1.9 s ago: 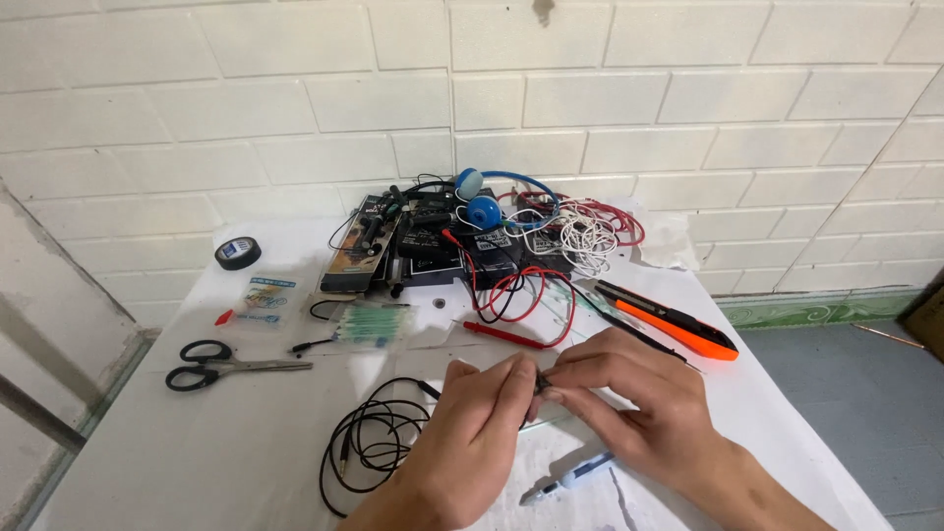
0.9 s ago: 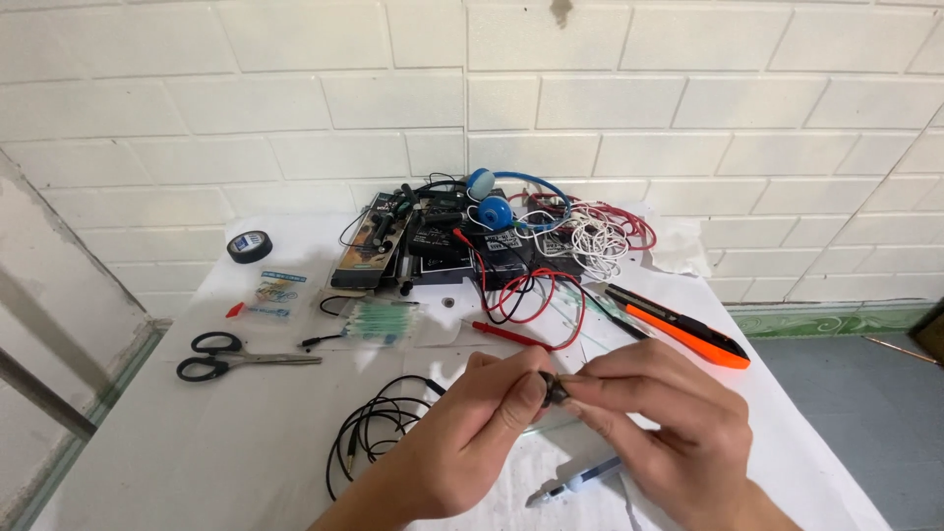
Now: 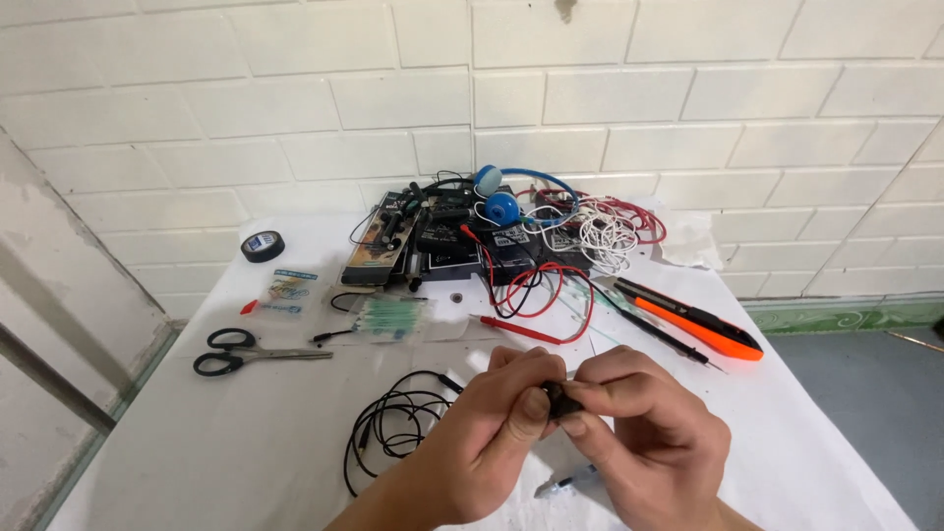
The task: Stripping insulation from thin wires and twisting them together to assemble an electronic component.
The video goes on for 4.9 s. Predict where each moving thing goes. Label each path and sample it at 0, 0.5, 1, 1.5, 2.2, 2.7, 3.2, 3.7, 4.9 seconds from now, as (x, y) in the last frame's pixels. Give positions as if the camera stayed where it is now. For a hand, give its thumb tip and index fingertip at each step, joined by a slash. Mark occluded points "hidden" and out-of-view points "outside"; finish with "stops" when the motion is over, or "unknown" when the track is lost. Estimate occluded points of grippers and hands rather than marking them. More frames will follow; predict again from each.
black wired earbud: (558, 400) (555, 392) (545, 386) (531, 405) (555, 383) (567, 371) (567, 367) (559, 365) (564, 374)
left hand: (542, 394)/(552, 426) (544, 399)/(528, 414) (514, 361)/(506, 386) (532, 388)/(518, 391) (537, 371)/(546, 388) (551, 371)/(554, 377) (548, 367)/(559, 382) (540, 363)/(551, 383) (544, 374)/(558, 387)
right hand: (572, 420)/(576, 396) (570, 404)/(568, 385) (548, 407)/(547, 407) (521, 431)/(536, 458) (576, 391)/(568, 403) (587, 378)/(583, 400) (583, 376)/(580, 352) (577, 385)/(578, 338) (585, 390)/(583, 371)

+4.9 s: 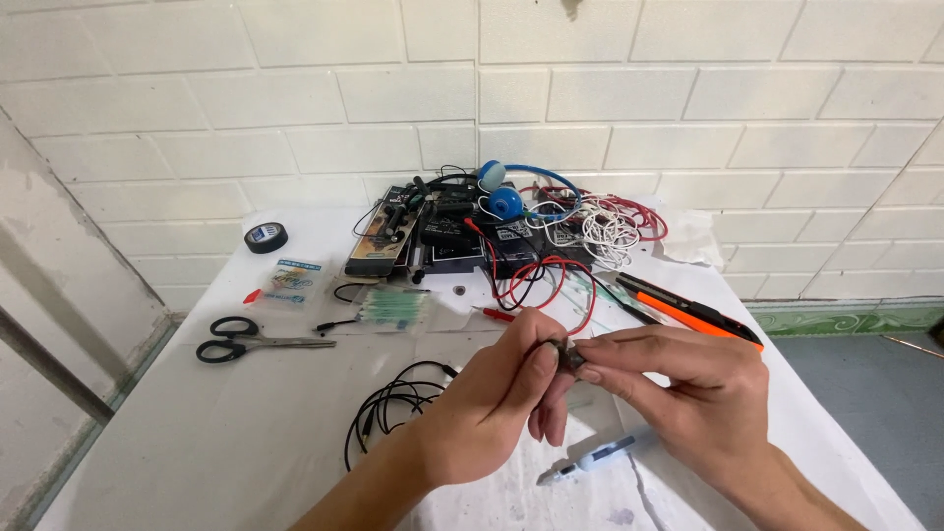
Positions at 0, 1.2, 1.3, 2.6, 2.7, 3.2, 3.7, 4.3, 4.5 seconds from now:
black wired earbud: (569, 357) (569, 370) (569, 368) (576, 383) (577, 384) (556, 366) (561, 381) (563, 366) (554, 360)
left hand: (550, 355)/(562, 371) (559, 360)/(563, 381) (557, 360)/(565, 379) (560, 374)/(579, 394) (560, 376)/(580, 397) (543, 352)/(570, 380) (554, 363)/(571, 396) (548, 347)/(577, 388) (543, 339)/(575, 376)
right hand: (589, 374)/(588, 356) (588, 394)/(586, 373) (587, 393)/(584, 372) (596, 403)/(594, 377) (598, 407)/(596, 379) (589, 395)/(568, 364) (597, 400)/(572, 381) (588, 384)/(580, 358) (598, 402)/(577, 350)

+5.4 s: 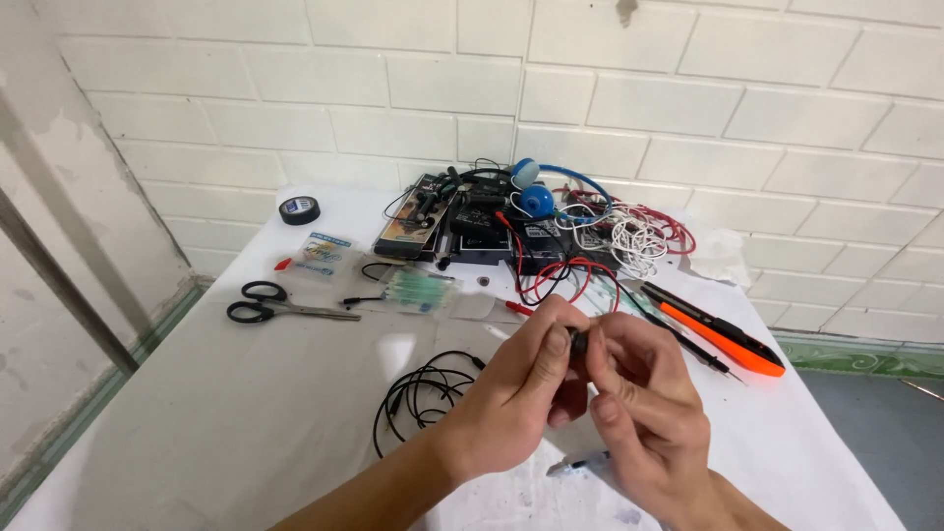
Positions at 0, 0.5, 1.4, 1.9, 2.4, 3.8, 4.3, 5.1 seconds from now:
black wired earbud: (577, 342) (569, 340) (567, 332) (582, 361) (591, 356) (593, 346) (589, 371) (567, 394)
left hand: (564, 334)/(585, 356) (566, 340)/(565, 345) (558, 319)/(577, 354) (579, 339)/(588, 379) (585, 339)/(591, 371) (588, 351)/(576, 354) (575, 361)/(564, 367) (572, 373)/(545, 397)
right hand: (608, 397)/(586, 346) (620, 382)/(570, 355) (573, 387)/(579, 335) (611, 377)/(595, 362) (617, 365)/(605, 366) (600, 360)/(599, 344) (592, 371)/(581, 379) (581, 399)/(566, 399)

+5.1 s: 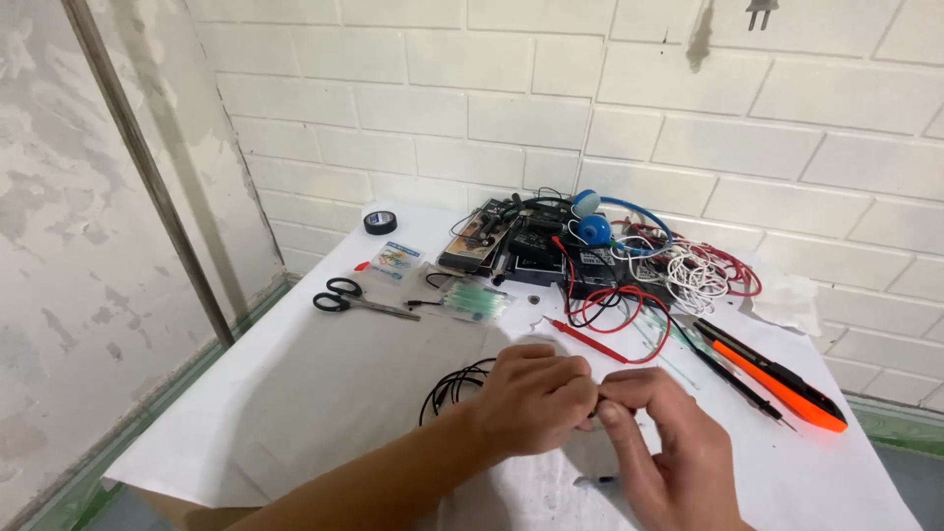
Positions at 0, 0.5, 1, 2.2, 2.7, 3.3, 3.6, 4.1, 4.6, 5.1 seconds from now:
black wired earbud: (597, 404) (609, 407) (606, 406) (626, 368) (621, 381) (610, 373) (620, 378) (621, 392) (622, 390) (637, 403)
left hand: (606, 386)/(577, 405) (622, 407)/(589, 411) (581, 365)/(565, 400) (621, 375)/(609, 380) (623, 375)/(597, 378) (610, 371)/(612, 400) (616, 381)/(631, 404) (599, 384)/(617, 365) (644, 365)/(671, 369) (643, 420)/(641, 425)
right hand: (608, 407)/(596, 407) (619, 414)/(610, 434) (611, 402)/(591, 415) (636, 384)/(641, 417) (622, 388)/(633, 406) (632, 377)/(634, 431) (645, 392)/(659, 379) (625, 408)/(637, 400) (634, 406)/(648, 399) (646, 406)/(667, 398)

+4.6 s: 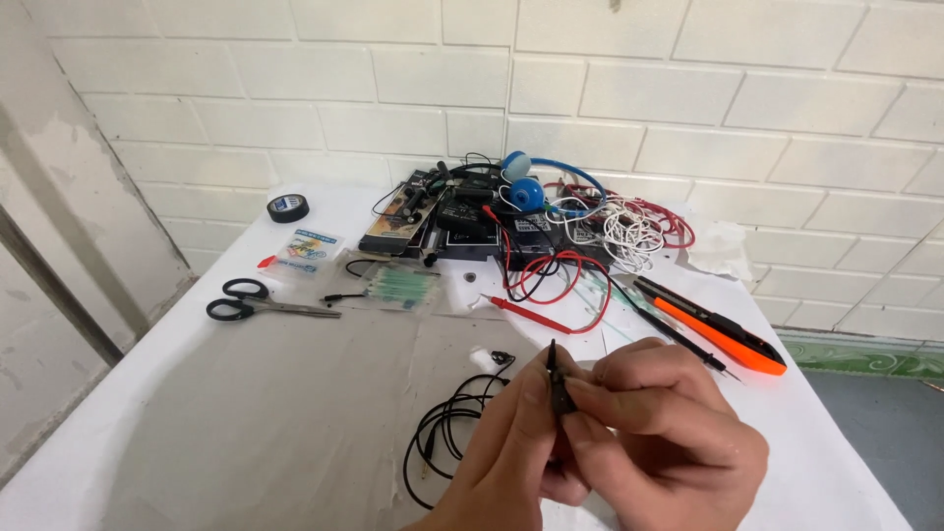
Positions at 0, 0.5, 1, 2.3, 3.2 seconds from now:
black wired earbud: (559, 389) (578, 399) (574, 385) (564, 363) (578, 337)
left hand: (579, 360)/(612, 356) (586, 416)/(584, 421) (565, 356)/(569, 426) (563, 334)/(539, 426) (561, 325)/(590, 369)
right hand: (574, 403)/(589, 395) (587, 403)/(609, 393) (568, 404)/(593, 404) (566, 379)/(545, 336) (578, 355)/(529, 325)

